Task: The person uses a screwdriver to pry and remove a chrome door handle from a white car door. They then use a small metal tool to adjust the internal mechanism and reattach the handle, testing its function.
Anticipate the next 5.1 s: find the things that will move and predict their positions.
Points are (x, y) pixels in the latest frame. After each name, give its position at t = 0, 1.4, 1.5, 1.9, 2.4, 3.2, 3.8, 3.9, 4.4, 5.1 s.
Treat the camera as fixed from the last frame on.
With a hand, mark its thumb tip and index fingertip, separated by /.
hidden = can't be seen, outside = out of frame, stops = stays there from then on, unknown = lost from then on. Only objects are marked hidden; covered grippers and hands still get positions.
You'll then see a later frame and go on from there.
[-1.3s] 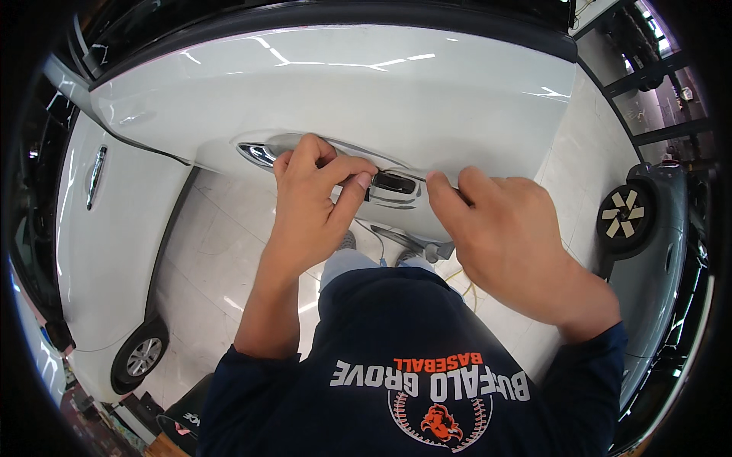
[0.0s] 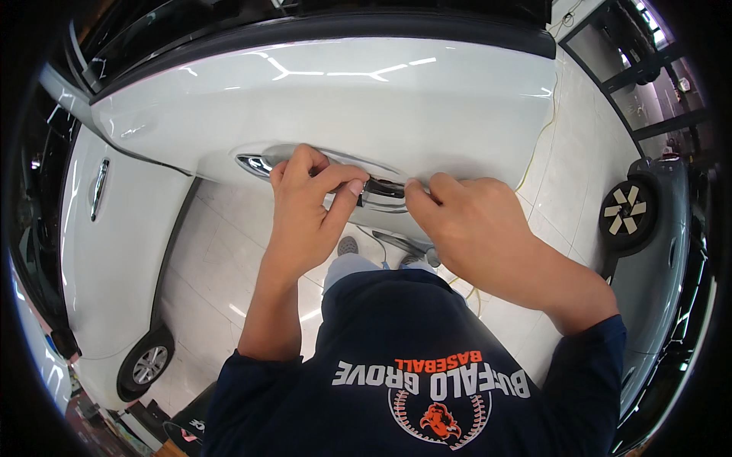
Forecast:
thin metal pry tool: (409, 186) (410, 183) (406, 182) (416, 188) (414, 190) (424, 196) (428, 193) (419, 189) (422, 191) (418, 185)
right hand: (445, 221)/(431, 190) (440, 220)/(432, 194) (439, 221)/(430, 194) (443, 224)/(435, 194) (445, 224)/(435, 192) (457, 232)/(438, 195) (457, 228)/(442, 190) (450, 224)/(438, 190) (454, 227)/(438, 191) (454, 205)/(447, 175)

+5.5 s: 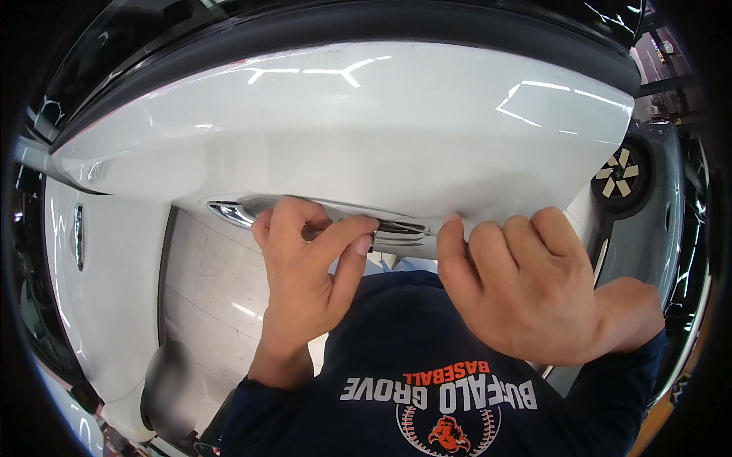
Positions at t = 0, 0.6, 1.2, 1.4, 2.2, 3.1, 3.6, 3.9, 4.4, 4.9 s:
thin metal pry tool: (437, 234) (426, 225) (440, 224) (428, 216) (432, 222) (420, 214) (436, 221) (438, 221) (418, 215) (438, 217)
right hand: (486, 266)/(470, 231) (478, 255)/(473, 230) (492, 241)/(488, 226) (480, 233)/(477, 217) (478, 246)/(476, 226) (476, 240)/(471, 218) (484, 250)/(481, 227) (483, 249)/(479, 225) (473, 241)/(471, 220) (485, 245)/(476, 222)

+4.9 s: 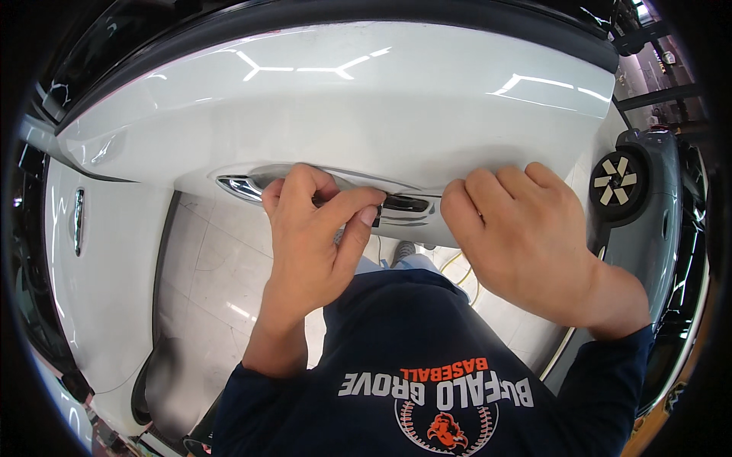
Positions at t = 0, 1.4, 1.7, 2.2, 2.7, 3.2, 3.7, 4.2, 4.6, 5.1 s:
thin metal pry tool: (439, 197) (429, 197) (428, 196) (435, 194) (445, 198) (421, 192) (420, 191) (421, 203) (440, 213) (442, 223)
left hand: (364, 212)/(371, 198) (361, 210)/(368, 196) (365, 211)/(372, 197) (364, 212)/(370, 196) (363, 211)/(371, 194) (363, 210)/(372, 195) (352, 213)/(357, 196) (340, 227)/(353, 206) (345, 224)/(362, 204) (352, 222)/(367, 203)
right hand: (484, 225)/(476, 201) (474, 227)/(472, 206) (469, 227)/(468, 204) (470, 225)/(466, 202) (485, 232)/(480, 211) (477, 221)/(468, 203) (472, 222)/(464, 207) (474, 235)/(470, 221) (475, 253)/(471, 222) (468, 262)/(460, 221)

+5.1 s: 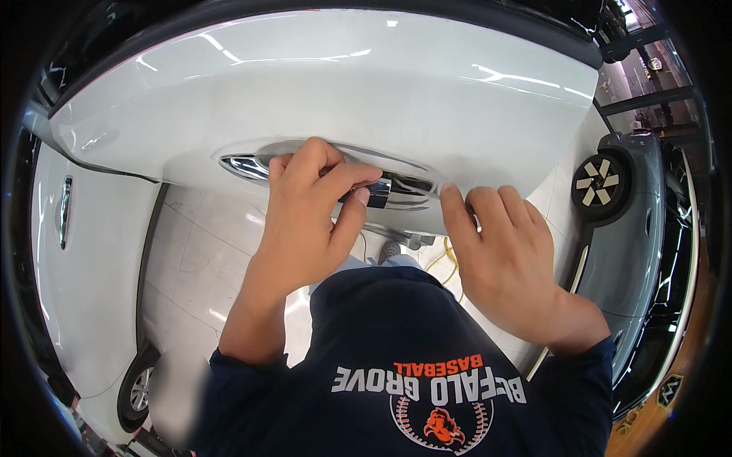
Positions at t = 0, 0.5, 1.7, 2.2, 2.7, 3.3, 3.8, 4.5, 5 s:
thin metal pry tool: (440, 197) (437, 179) (429, 183) (424, 184) (430, 184) (429, 180) (426, 185) (446, 238) (428, 198)
right hand: (465, 235)/(457, 193) (475, 212)/(457, 182) (466, 214)/(447, 183) (465, 217)/(450, 186) (469, 214)/(452, 182) (474, 211)/(455, 178) (477, 215)/(457, 184) (441, 252)/(443, 228) (386, 188)/(387, 182)

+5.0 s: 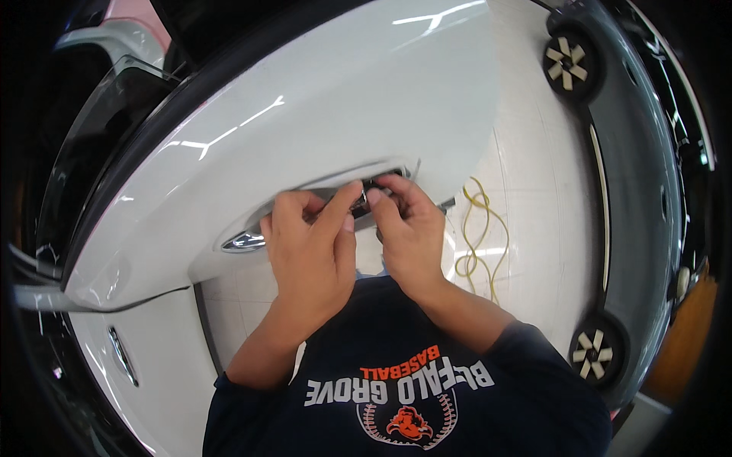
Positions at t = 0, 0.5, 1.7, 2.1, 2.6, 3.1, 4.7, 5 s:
thin metal pry tool: (413, 178) (422, 179) (460, 207) (461, 214) hidden hidden hidden hidden
long chrome door handle: (295, 223) (297, 226) (305, 211) (290, 212) hidden hidden (299, 202) (297, 202)
small chrome handle end cap: hidden hidden (422, 186) (422, 186) (422, 186) (419, 181) (403, 206) (391, 194)
white car door: (292, 154) (276, 157) (272, 141) (209, 154) (211, 288) (236, 233) (232, 154) (232, 154)
left hand: (344, 222)/(353, 186) (345, 227)/(360, 188) (304, 234)/(296, 206) (297, 228)/(267, 215) (247, 281)/(203, 290) (312, 240)/(266, 245) (391, 195)/(363, 180) (368, 183)/(335, 170)
right hand: (372, 192)/(371, 185) (383, 179)/(374, 180) (458, 222)/(452, 217) (463, 222)/(458, 218) (426, 200)/(426, 192) (417, 198)/(411, 185) (401, 175)/(393, 157) (385, 166)/(378, 152)

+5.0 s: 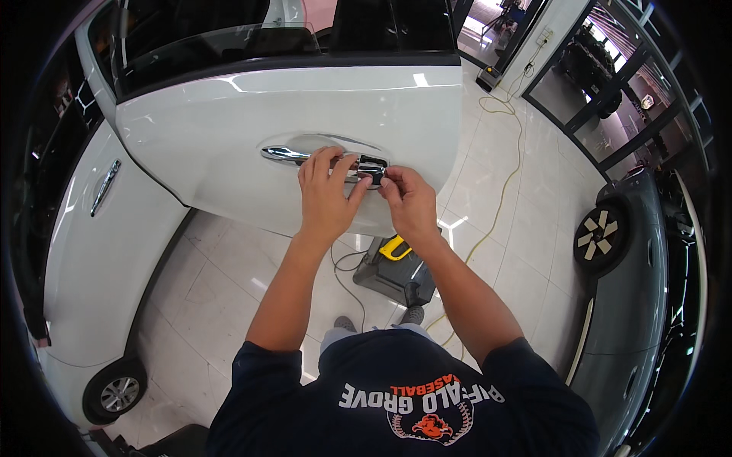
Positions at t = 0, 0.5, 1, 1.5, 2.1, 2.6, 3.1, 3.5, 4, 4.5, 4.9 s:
long chrome door handle: (320, 161) (315, 157) (313, 160) (312, 161) (308, 166) (308, 165) (311, 161) (307, 159) (309, 169) (298, 181) (294, 190)
white car door: (304, 123) (304, 123) (304, 123) (304, 123) (304, 123) (304, 123) (304, 123) (304, 123) (306, 130) (321, 154) (323, 167)
left hand: (366, 180)/(353, 157) (360, 176)/(344, 151) (352, 180)/(338, 159) (359, 181)/(341, 161) (353, 186)/(334, 169) (350, 185)/(335, 168) (354, 178)/(334, 164) (363, 177)/(340, 162) (361, 187)/(338, 173) (350, 206)/(319, 184) (348, 217)/(313, 194)
right hand: (384, 182)/(385, 173) (381, 181)/(378, 164) (382, 178)/(378, 164) (383, 176)/(392, 163) (373, 192)/(371, 175) (378, 184)/(374, 165) (382, 183)/(375, 166) (389, 182)/(382, 160) (453, 155)/(462, 143) (405, 196)/(425, 162) (407, 211)/(423, 169)

